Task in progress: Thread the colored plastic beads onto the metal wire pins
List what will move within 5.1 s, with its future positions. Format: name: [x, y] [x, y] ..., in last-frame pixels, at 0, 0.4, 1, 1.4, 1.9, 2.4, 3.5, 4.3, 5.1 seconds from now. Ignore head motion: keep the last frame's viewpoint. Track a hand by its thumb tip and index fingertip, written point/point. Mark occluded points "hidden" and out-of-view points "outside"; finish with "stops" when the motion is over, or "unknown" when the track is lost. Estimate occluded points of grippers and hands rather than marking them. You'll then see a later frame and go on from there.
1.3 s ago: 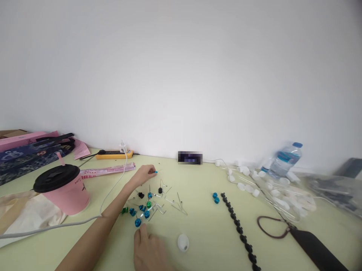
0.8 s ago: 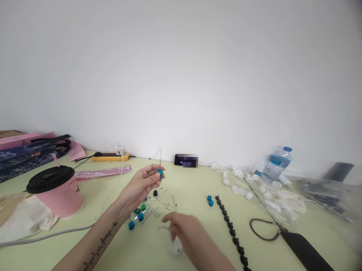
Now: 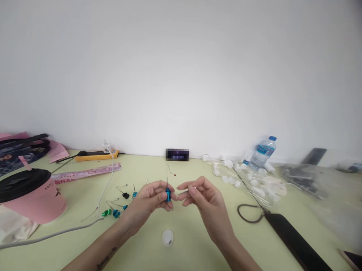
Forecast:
blue bead with wire pin: [168, 195] [172, 197] [170, 200] [169, 201] hidden hidden hidden hidden [161, 199]
thin white swab stick: [186, 191] [178, 194] [178, 194] [177, 195] [175, 195] [174, 195] [172, 196] stops
left hand: [170, 191]/[175, 191] [173, 194]/[178, 195] [170, 189]/[176, 197] [173, 191]/[175, 205] [170, 193]/[169, 200] [169, 191]/[167, 202] [169, 191]/[169, 200] [168, 192]/[171, 198] [168, 189]/[167, 199]
right hand: [191, 185]/[190, 191] [185, 191]/[183, 198] [184, 192]/[184, 199] [182, 196]/[179, 202] [181, 188]/[182, 207] [183, 190]/[177, 210] [184, 186]/[173, 200] [177, 191]/[175, 205] [174, 199]/[166, 194]

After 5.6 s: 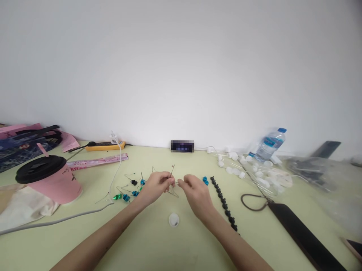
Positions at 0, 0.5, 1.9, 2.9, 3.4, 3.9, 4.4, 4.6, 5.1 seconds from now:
blue bead with wire pin: hidden hidden [165, 194] [212, 187] [213, 187] [211, 188] hidden hidden hidden
black bead with wire pin: hidden [153, 177] [153, 177] [153, 177] [153, 177] [153, 178] [184, 182] [187, 178] [186, 171]
thin white swab stick: [176, 183] [202, 162] hidden hidden hidden [208, 176] hidden hidden hidden
left hand: [176, 179]/[175, 187] [177, 209]/[178, 217] [166, 198]/[170, 197] [210, 191]/[212, 185] [210, 189]/[207, 180] [155, 170]/[155, 171] [179, 163]/[177, 166] [183, 162]/[183, 157] [192, 175]/[189, 171]
right hand: [181, 184]/[178, 190] [209, 166]/[205, 164] [188, 185]/[189, 193] [230, 167]/[228, 177] [231, 169]/[230, 180] [218, 167]/[213, 170] [194, 180]/[191, 190] [193, 179]/[193, 192] [201, 173]/[196, 181]

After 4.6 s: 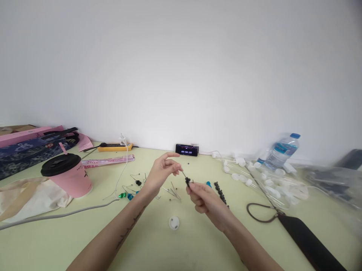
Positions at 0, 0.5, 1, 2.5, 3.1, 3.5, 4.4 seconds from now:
left hand: [183, 165]/[183, 160] [192, 178]/[189, 174] [195, 185]/[197, 181] [192, 176]/[192, 184] [191, 176]/[190, 186] [192, 179]/[190, 187] [190, 177]/[189, 184]
right hand: [192, 182]/[192, 195] [200, 176]/[196, 184] [199, 183]/[200, 196] [198, 179]/[201, 193] [197, 183]/[194, 187] [197, 181]/[195, 194] [202, 176]/[196, 192]

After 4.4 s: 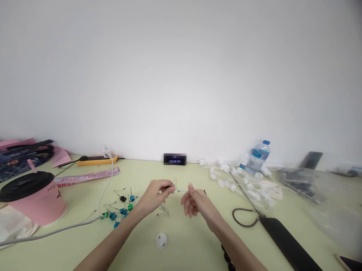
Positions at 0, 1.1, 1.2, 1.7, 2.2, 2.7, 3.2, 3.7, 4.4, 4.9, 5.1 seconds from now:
black bead with wire pin: hidden hidden hidden hidden hidden [152, 238] [151, 232] [151, 227] [148, 227] [158, 222] [185, 219]
thin white swab stick: hidden [181, 194] [179, 194] [186, 191] [193, 187] [183, 204] [169, 223] hidden hidden hidden hidden
left hand: [176, 188]/[175, 196] [177, 191]/[176, 198] [177, 191]/[176, 198] [177, 192]/[176, 200] [169, 206]/[167, 216] [164, 234]/[166, 238] [150, 219]/[156, 217] [154, 229]/[157, 225] [152, 227]/[155, 226] [159, 223]/[164, 217] [184, 220]/[187, 217]
right hand: [187, 186]/[182, 203] [187, 186]/[180, 206] [183, 190]/[181, 207] [182, 192]/[180, 206] [198, 188]/[200, 198] [185, 203]/[186, 214] [178, 221]/[179, 229] [176, 232]/[179, 235] [175, 213]/[178, 220] [181, 202]/[182, 207] [212, 189]/[211, 196]

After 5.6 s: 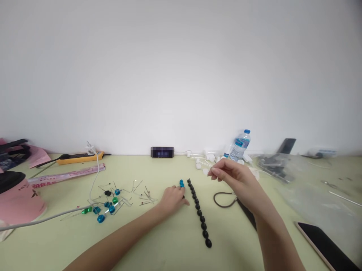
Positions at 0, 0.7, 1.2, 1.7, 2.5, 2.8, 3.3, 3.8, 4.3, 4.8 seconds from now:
black bead with wire pin: [183, 197] [185, 191] [182, 191] [178, 191] [178, 191] [178, 191] hidden hidden hidden hidden
blue bead with wire pin: [117, 192] [117, 192] [117, 192] [117, 192] [118, 186] [111, 169] [143, 188] [153, 190] stops
thin white swab stick: [208, 166] [205, 170] [201, 172] [194, 172] [189, 178] [184, 177] [160, 194] [158, 191] stops
left hand: [187, 202]/[182, 197] [185, 193]/[185, 190] [186, 194]/[186, 195] [124, 168]/[130, 168] [118, 186]/[120, 187] [112, 168]/[116, 166] [145, 186]/[145, 185] [155, 193]/[160, 187] [156, 194]/[159, 189] [157, 194]/[161, 193]
right hand: [215, 168]/[213, 175] [211, 173]/[211, 182] [208, 174]/[208, 182] [201, 176]/[203, 187] [195, 179]/[198, 190] [189, 178]/[191, 189] [168, 190]/[169, 202] [165, 188]/[164, 198] stops

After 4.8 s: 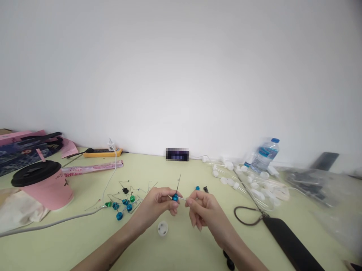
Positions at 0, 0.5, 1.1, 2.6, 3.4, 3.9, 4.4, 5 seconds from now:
blue bead with wire pin: [175, 198] [168, 215] hidden hidden [171, 211] hidden hidden hidden
thin white swab stick: [183, 199] [177, 210] [180, 199] [179, 201] [179, 202] [179, 202] [178, 198] [178, 204]
left hand: [181, 202]/[184, 201] [178, 204]/[176, 218] [175, 199]/[179, 203] [176, 197]/[178, 207] [179, 199]/[180, 210] [175, 197]/[174, 207] [173, 194]/[175, 203] [172, 207]/[169, 215]
right hand: [188, 197]/[190, 209] [186, 214]/[182, 219] [189, 191]/[185, 211] [184, 201]/[181, 211] [184, 206]/[179, 204] [183, 204]/[179, 211] [183, 200]/[176, 206] [185, 203]/[186, 216]

